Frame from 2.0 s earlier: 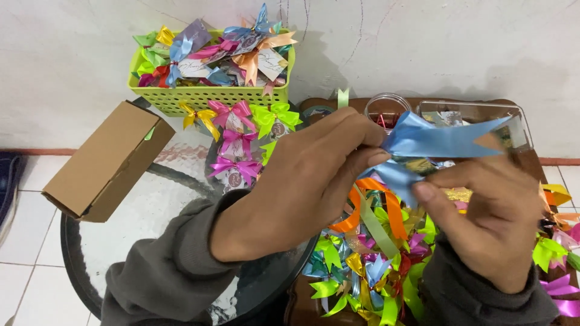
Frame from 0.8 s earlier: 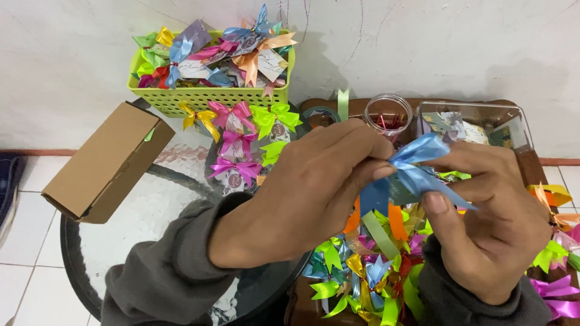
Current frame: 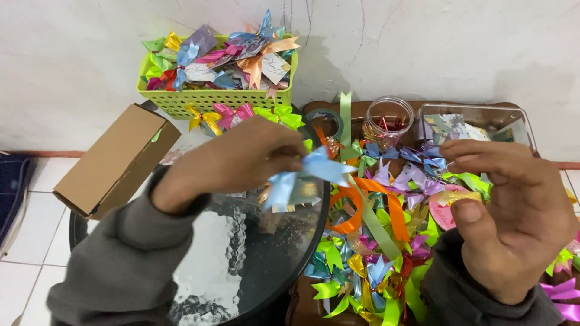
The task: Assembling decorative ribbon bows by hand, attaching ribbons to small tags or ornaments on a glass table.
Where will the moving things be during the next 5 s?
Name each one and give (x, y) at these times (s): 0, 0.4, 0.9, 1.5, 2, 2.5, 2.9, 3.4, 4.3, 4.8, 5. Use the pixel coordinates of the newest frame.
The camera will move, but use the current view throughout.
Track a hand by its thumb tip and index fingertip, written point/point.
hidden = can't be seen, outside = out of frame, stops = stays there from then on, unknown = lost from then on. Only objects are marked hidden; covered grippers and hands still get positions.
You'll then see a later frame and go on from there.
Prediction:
light blue ribbon bow with tag: (304, 175) (247, 183) (236, 192) stops
small printed card tag: hidden hidden hidden hidden hidden hidden (488, 119) (385, 176) (341, 225) (326, 198) (321, 197)
left hand: (301, 164)/(299, 171) (246, 171)/(249, 176) (238, 179)/(240, 177) (341, 244)/(349, 246) (342, 262)/(354, 258) (343, 261)/(353, 258) (343, 257)/(351, 256) (341, 230)/(346, 208) (340, 229)/(338, 222) (322, 204)/(310, 204) (323, 206)/(316, 193)
right hand: (465, 196)/(473, 163) (468, 196)/(474, 166) (490, 178)/(493, 153) (538, 91)/(535, 87) (487, 122)/(487, 122) (471, 138)/(470, 130) (498, 117)/(491, 117) (393, 171)/(380, 161) (345, 225)/(337, 225) (369, 186)/(361, 179) (388, 176)/(377, 169)

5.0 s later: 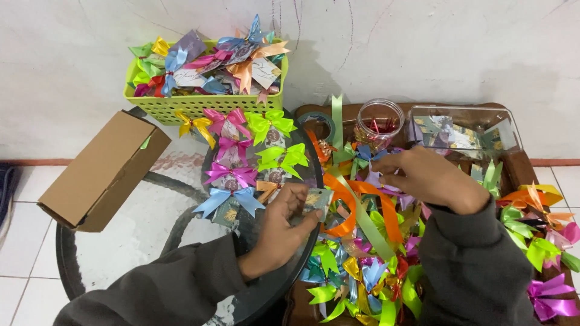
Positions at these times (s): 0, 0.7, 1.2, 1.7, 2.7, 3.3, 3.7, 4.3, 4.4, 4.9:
small printed card tag: (316, 202) (313, 206) (314, 209) (314, 209) (313, 207) (312, 209) (310, 215) (308, 210) (308, 209) (299, 194)
lavender ribbon bow: (378, 180) (378, 180) (378, 180) (378, 180) (373, 172) (376, 154) (369, 164) (369, 170) (370, 173) (382, 192)
left hand: (318, 210)/(311, 198) (322, 210)/(322, 204) (325, 212)/(326, 204) (325, 212)/(327, 205) (322, 211)/(323, 203) (323, 211)/(321, 208) (321, 218)/(313, 218) (319, 213)/(329, 211) (318, 211)/(327, 212) (320, 200)/(329, 192)
right hand: (382, 179)/(370, 171) (363, 170)/(353, 154) (362, 161)/(357, 159) (386, 167)/(384, 174) (382, 180)/(391, 180) (372, 164)/(372, 152) (371, 165)/(359, 162) (376, 165)/(360, 171) (375, 169)/(359, 172) (375, 182)/(359, 176)

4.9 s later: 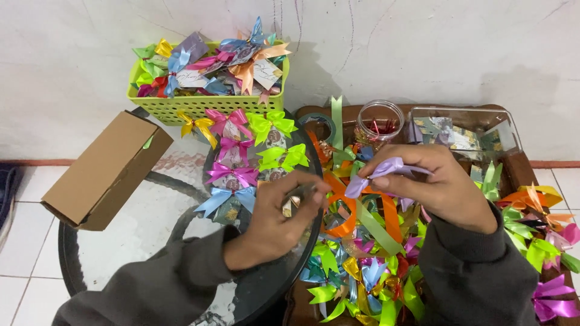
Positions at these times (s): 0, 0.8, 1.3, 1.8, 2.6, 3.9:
small printed card tag: (300, 191) (346, 180) (344, 178) (342, 179) (347, 192) (340, 178)
lavender ribbon bow: (375, 175) (395, 177) (398, 175) (395, 175) (401, 183) (384, 176)
left hand: (320, 197)/(329, 190) (371, 189)/(374, 177) (373, 187)/(377, 170) (369, 185)/(378, 169) (376, 191)/(383, 172) (372, 191)/(378, 170)
right hand: (375, 180)/(359, 174) (383, 187)/(382, 181) (386, 187)/(391, 177) (391, 183)/(392, 174) (387, 186)/(395, 166) (388, 180)/(414, 161)

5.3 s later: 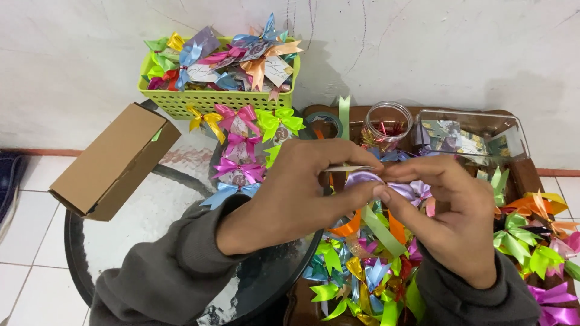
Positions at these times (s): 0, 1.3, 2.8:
small printed card tag: (347, 168) (356, 177) (343, 188)
left hand: (380, 188)/(387, 165) (372, 188)/(391, 174) (388, 192)/(395, 175)
right hand: (383, 193)/(394, 171) (409, 191)/(419, 172) (396, 184)/(403, 181)

